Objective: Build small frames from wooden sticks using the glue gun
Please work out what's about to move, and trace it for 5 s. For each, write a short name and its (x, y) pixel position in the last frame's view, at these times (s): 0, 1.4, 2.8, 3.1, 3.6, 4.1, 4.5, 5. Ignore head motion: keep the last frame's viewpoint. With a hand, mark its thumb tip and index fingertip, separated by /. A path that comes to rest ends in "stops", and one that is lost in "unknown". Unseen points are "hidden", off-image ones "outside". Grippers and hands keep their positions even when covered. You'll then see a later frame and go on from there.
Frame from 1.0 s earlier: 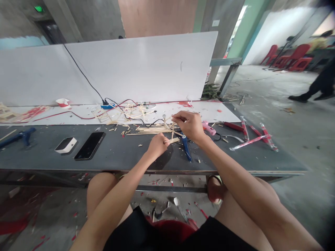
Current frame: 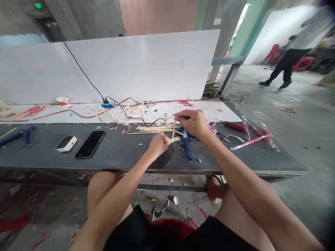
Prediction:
left hand: (169, 141)/(165, 147) (169, 138)/(176, 130) (129, 115)/(128, 117) (120, 108)/(121, 111) (151, 143)/(147, 142) (168, 137)/(168, 139) (172, 142)/(162, 149) (164, 146)/(155, 140)

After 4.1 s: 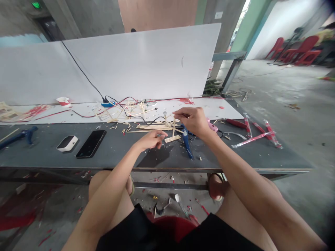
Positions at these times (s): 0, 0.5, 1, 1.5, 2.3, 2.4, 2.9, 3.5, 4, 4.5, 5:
left hand: (168, 136)/(168, 137) (171, 141)/(161, 148) (164, 145)/(155, 139) (158, 128)/(157, 129) unknown

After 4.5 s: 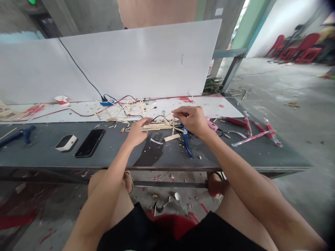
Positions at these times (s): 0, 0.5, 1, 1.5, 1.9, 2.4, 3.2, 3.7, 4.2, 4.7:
left hand: (148, 132)/(154, 119) (143, 130)/(149, 119) (149, 127)/(152, 121) (148, 132)/(152, 120) (147, 130)/(149, 119) (148, 121)/(146, 129) (153, 124)/(152, 125) (152, 124)/(150, 125) (151, 124)/(151, 119) (152, 124)/(151, 124)

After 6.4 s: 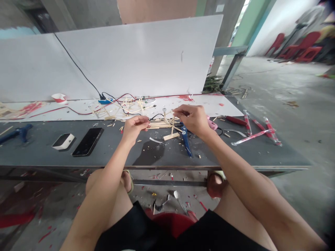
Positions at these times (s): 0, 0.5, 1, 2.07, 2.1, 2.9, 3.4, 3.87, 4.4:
left hand: (150, 124)/(149, 119) (151, 128)/(151, 123) (150, 131)/(153, 126) (151, 130)/(153, 128) (151, 128)/(153, 128) (155, 126)/(153, 131) (155, 126)/(153, 132) (155, 127)/(154, 133) (168, 139)/(166, 139)

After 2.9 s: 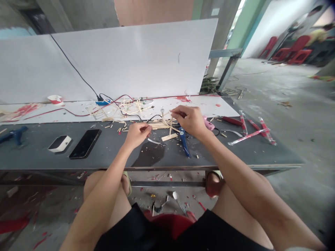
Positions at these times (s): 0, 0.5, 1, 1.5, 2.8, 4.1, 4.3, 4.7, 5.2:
small wooden stick frame: (169, 122) (169, 122) (172, 122) (170, 122) (179, 110) (178, 111) (178, 111) (178, 112) (175, 113)
short flat wooden stick: (169, 137) (169, 137) (169, 137) (170, 137) (154, 129) (151, 129) stops
left hand: (153, 127)/(152, 132) (153, 128)/(152, 133) (154, 128)/(153, 134) (166, 140)/(165, 140) (153, 120)/(152, 118) (150, 119)/(150, 118) (151, 120)/(151, 119) stops
right hand: (173, 114)/(171, 114) (172, 115)/(169, 113) (172, 115)/(172, 113) (172, 114)/(169, 114) (186, 103)/(190, 104) (184, 106)/(188, 106) (184, 106)/(188, 107) (183, 107)/(188, 108) (181, 109)/(185, 108)

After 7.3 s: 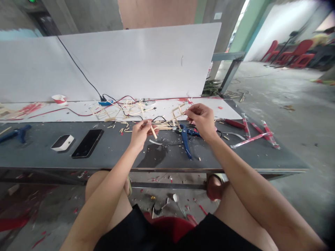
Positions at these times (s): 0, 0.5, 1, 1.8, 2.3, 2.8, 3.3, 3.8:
small wooden stick frame: (178, 112) (177, 115) (178, 115) (180, 115) (182, 114) (165, 90) (162, 91) (184, 99)
short flat wooden stick: (153, 132) (153, 133) (158, 136) (167, 137) (176, 131) (156, 108) (156, 106) hidden
left hand: (153, 120)/(153, 121) (153, 120)/(152, 121) (157, 126)/(156, 124) (160, 128)/(159, 129) (157, 130)/(156, 128) (160, 138)/(162, 137) (159, 139)/(162, 141) (159, 138)/(162, 136)
right hand: (185, 111)/(189, 111) (184, 112)/(187, 112) (185, 111)/(187, 112) (188, 108)/(190, 110) (189, 105)/(191, 108) (171, 79)/(174, 81) (167, 83)/(168, 83) (185, 94)/(186, 94)

